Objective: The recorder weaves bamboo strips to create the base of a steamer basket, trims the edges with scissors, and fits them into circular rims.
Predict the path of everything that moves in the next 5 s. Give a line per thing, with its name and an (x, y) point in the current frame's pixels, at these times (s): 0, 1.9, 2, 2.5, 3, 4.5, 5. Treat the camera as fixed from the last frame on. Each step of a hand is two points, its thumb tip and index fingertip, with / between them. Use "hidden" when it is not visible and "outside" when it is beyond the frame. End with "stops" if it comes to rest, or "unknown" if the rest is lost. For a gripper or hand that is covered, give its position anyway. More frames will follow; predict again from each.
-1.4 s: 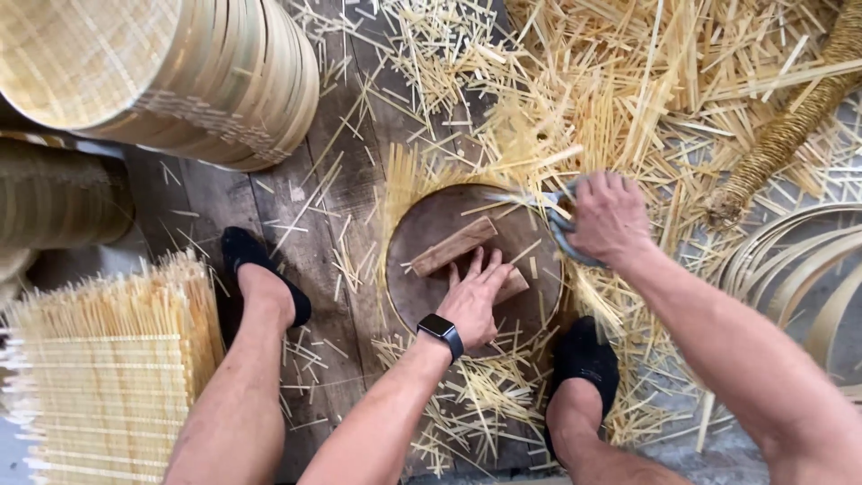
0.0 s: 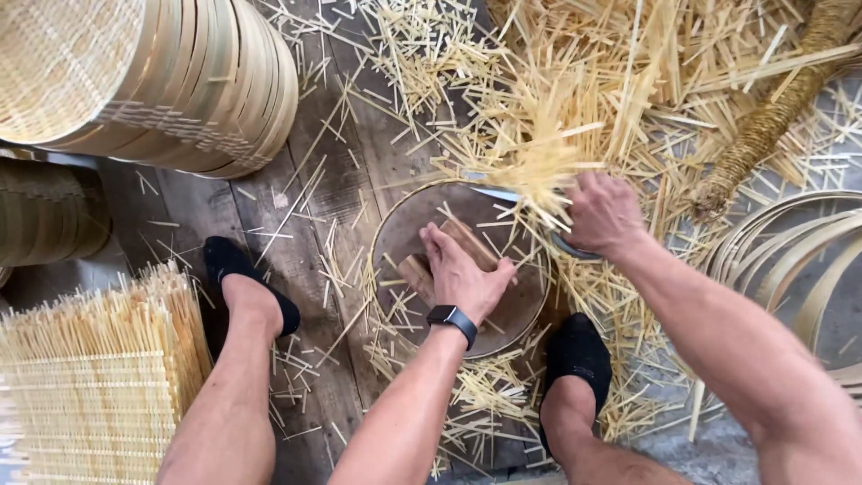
metal scissors: (545, 209) (755, 66) (765, 64) (622, 236) stops
round wooden mold with two handles: (461, 269) (469, 273) (469, 273) (473, 291) (476, 294) (455, 236) (434, 216)
round woven bamboo steamer base: (461, 269) (469, 273) (469, 273) (473, 291) (476, 294) (456, 236) (421, 211)
heap of bamboo offcuts: (633, 88) (669, 17) (696, 15) (657, 45) stops
left hand: (506, 265)/(430, 228) (503, 313)/(489, 233) (500, 310)/(485, 232) (474, 197)/(465, 194) (494, 204)/(482, 206) (449, 313)/(453, 309) (409, 304)/(385, 267)
right hand: (571, 215)/(590, 193) (734, 124)/(764, 124) (743, 127)/(768, 130) (584, 287)/(595, 269) (552, 267)/(557, 271) (529, 278)/(529, 284) (510, 251)/(501, 237)

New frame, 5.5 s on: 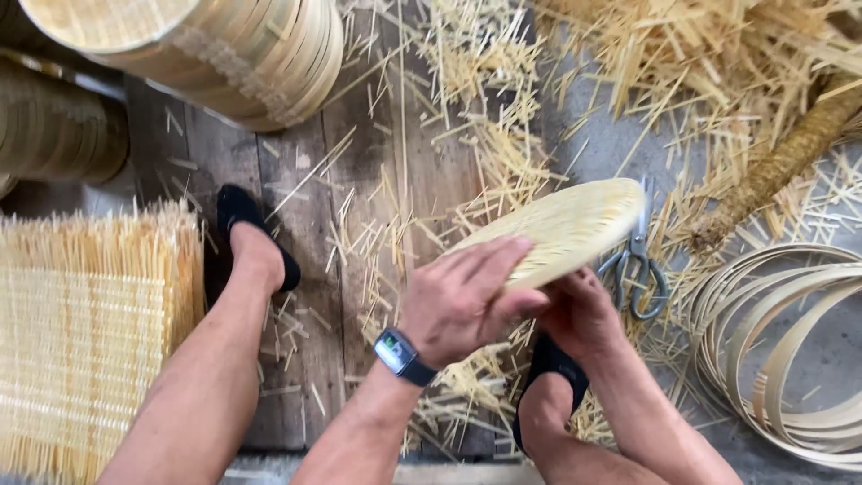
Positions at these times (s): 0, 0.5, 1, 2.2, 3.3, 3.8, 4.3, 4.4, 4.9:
round wooden mold with two handles: (555, 286) (550, 294) (544, 242) (461, 206) (461, 206) (461, 206) (461, 206) hidden hidden
round woven bamboo steamer base: (550, 234) (477, 189) (428, 204) outside outside outside stops
woven bamboo mat: (81, 337) (81, 337) (81, 337) (81, 337) (81, 337) (9, 335) outside (289, 143) (469, 211)
left hand: (533, 295)/(523, 235) (437, 194)/(436, 159) (327, 138)/(346, 155) (158, 24)/(191, 8) (168, 53)/(137, 0) (38, 375)/outside outside (254, 331)/(276, 268) (436, 257)/(398, 223)
right hand: (567, 276)/(547, 249) (563, 294)/(547, 266) (533, 321)/(520, 293) (543, 318)/(532, 305) (550, 318)/(536, 306) (549, 308)/(535, 297) (555, 295)/(543, 286) (566, 284)/(557, 277) (576, 229)/(572, 225)

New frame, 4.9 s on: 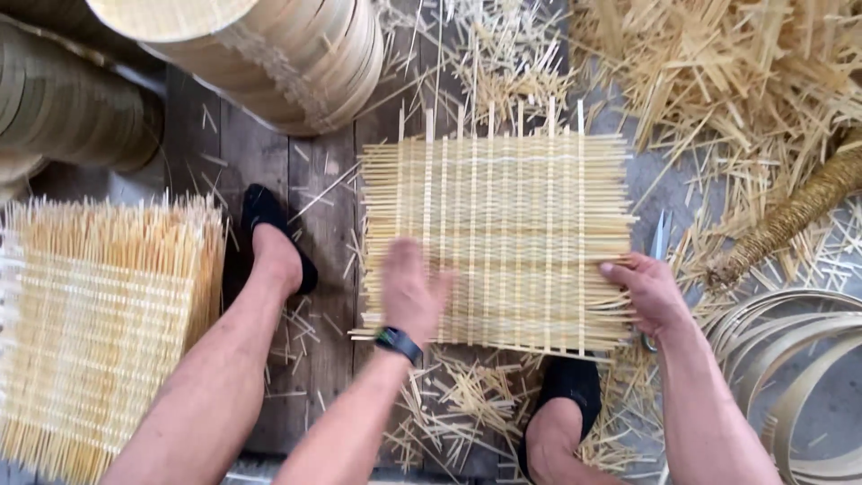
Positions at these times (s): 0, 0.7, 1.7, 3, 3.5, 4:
thin bamboo hoop: hidden hidden (854, 432) (734, 351) (598, 260) (599, 286)
left hand: (462, 279)/(426, 241) (471, 314)/(504, 265) (485, 333)/(478, 333) (571, 281)/(598, 276) (432, 232)/(454, 256) (549, 368)/(544, 329)
right hand: (603, 264)/(597, 260) (810, 391)/(840, 404) (767, 465)/(800, 465) outside (795, 275)/(738, 280) (777, 241)/(719, 260)

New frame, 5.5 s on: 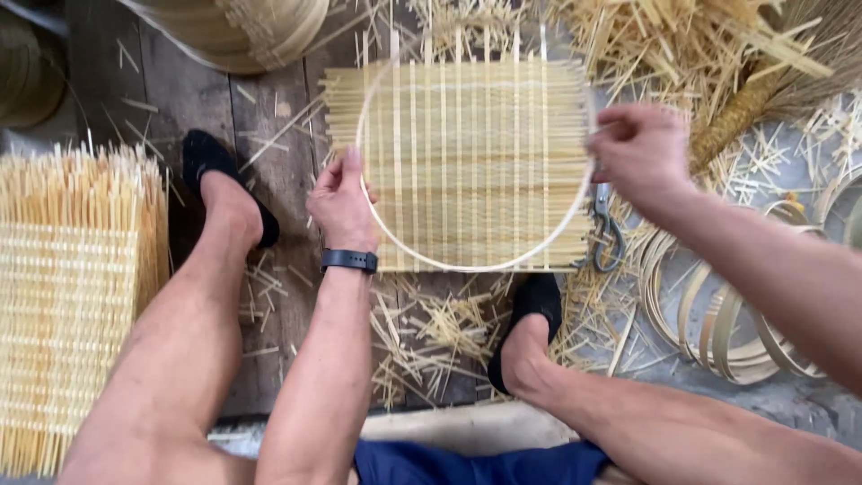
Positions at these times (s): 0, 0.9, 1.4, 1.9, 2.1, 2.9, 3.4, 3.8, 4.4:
woven bamboo mat: (465, 162) (465, 162) (465, 162) (465, 162) (462, 158) (464, 170) (465, 184) (465, 167) (462, 181)
thin bamboo hoop: (477, 155) (464, 174) (464, 175) (462, 185) (468, 176) (463, 184) (464, 195) (463, 180) (461, 189)
left hand: (349, 152)/(355, 155) (378, 184)/(371, 185) (378, 186)/(370, 185) (377, 185)/(371, 174) (450, 108)/(440, 83) (457, 99)/(457, 103) (451, 100)/(454, 109) (460, 91)/(452, 94) (449, 90)/(441, 102)
right hand: (587, 140)/(591, 125) (554, 161)/(555, 154) (553, 168)/(556, 161) (510, 188)/(535, 152) (441, 268)/(438, 197) (471, 152)/(465, 125) (510, 102)/(516, 97) (519, 100)/(535, 99) (484, 99)/(478, 102)

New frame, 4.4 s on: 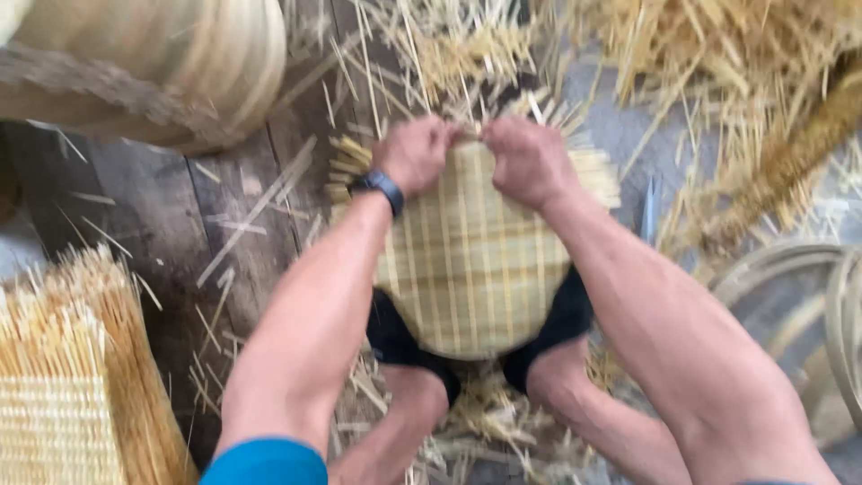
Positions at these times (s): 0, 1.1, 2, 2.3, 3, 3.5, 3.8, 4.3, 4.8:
metal scissors: (649, 222) (649, 222) (649, 222) (649, 222) (649, 222) (649, 222) (649, 222) (639, 255) (631, 260)
round wooden mold with two handles: hidden hidden hidden hidden (469, 413) outside (473, 455) (509, 446) (509, 446)
woven bamboo mat: (471, 245) (470, 245) (493, 226) (462, 238) (583, 252) (618, 348) (615, 353) (634, 387) (634, 387)
thin bamboo hoop: (471, 248) (470, 245) (493, 226) (461, 234) hidden hidden hidden hidden hidden
left hand: (449, 124)/(441, 137) (382, 155)/(388, 190) (346, 199)/(351, 216) (339, 214)/(355, 231) (339, 242)/(337, 225) (446, 313)/(402, 264) (441, 307)/(411, 255) (531, 369)/(523, 349) (535, 323)/(511, 280)
right hand: (495, 138)/(488, 141) (552, 153)/(551, 179) (734, 324)/(721, 302) (556, 270)/(571, 254) (608, 287)/(605, 259) (485, 301)/(493, 246) (514, 291)/(522, 253) (617, 307)/(662, 282) (610, 312)/(635, 296)

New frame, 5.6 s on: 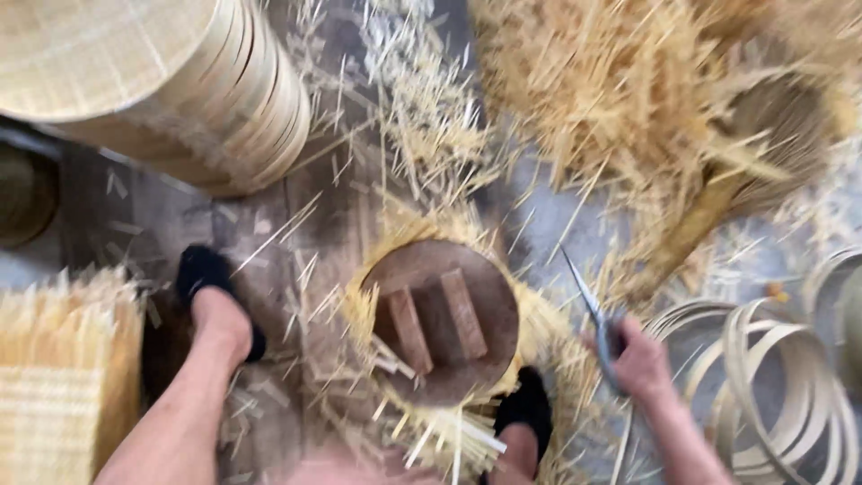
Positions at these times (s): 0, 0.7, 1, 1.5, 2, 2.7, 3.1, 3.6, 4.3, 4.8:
metal scissors: (601, 323) (540, 278) (546, 265) (528, 264) (516, 255) (523, 266) (514, 257) (535, 264) (520, 258) (515, 251)
round wooden mold with two handles: (439, 323) (441, 306) (449, 307) (451, 315) (449, 317) (452, 325) (454, 319) (453, 315) (452, 315) (449, 308)
woven bamboo mat: (536, 323) (510, 371) (494, 394) (449, 414) (345, 314) (353, 343) (348, 317) (367, 255) (425, 215) (467, 215)
left hand: (514, 292)/(473, 245) (464, 331)/(454, 268) (464, 341)/(470, 276) (446, 355)/(484, 307) (490, 351)/(476, 330) (461, 369)/(443, 360) (493, 337)/(442, 280) (468, 365)/(465, 287) (423, 368)/(473, 313) (484, 353)/(471, 335)
right hand: (582, 341)/(607, 339) (552, 286)/(572, 283) (555, 279)/(585, 278) (552, 284)/(571, 273) (532, 278)/(554, 255) (560, 276)/(565, 259) (572, 269)/(565, 251) (560, 280)/(570, 268) (537, 279)/(556, 267) (526, 269)/(550, 259)

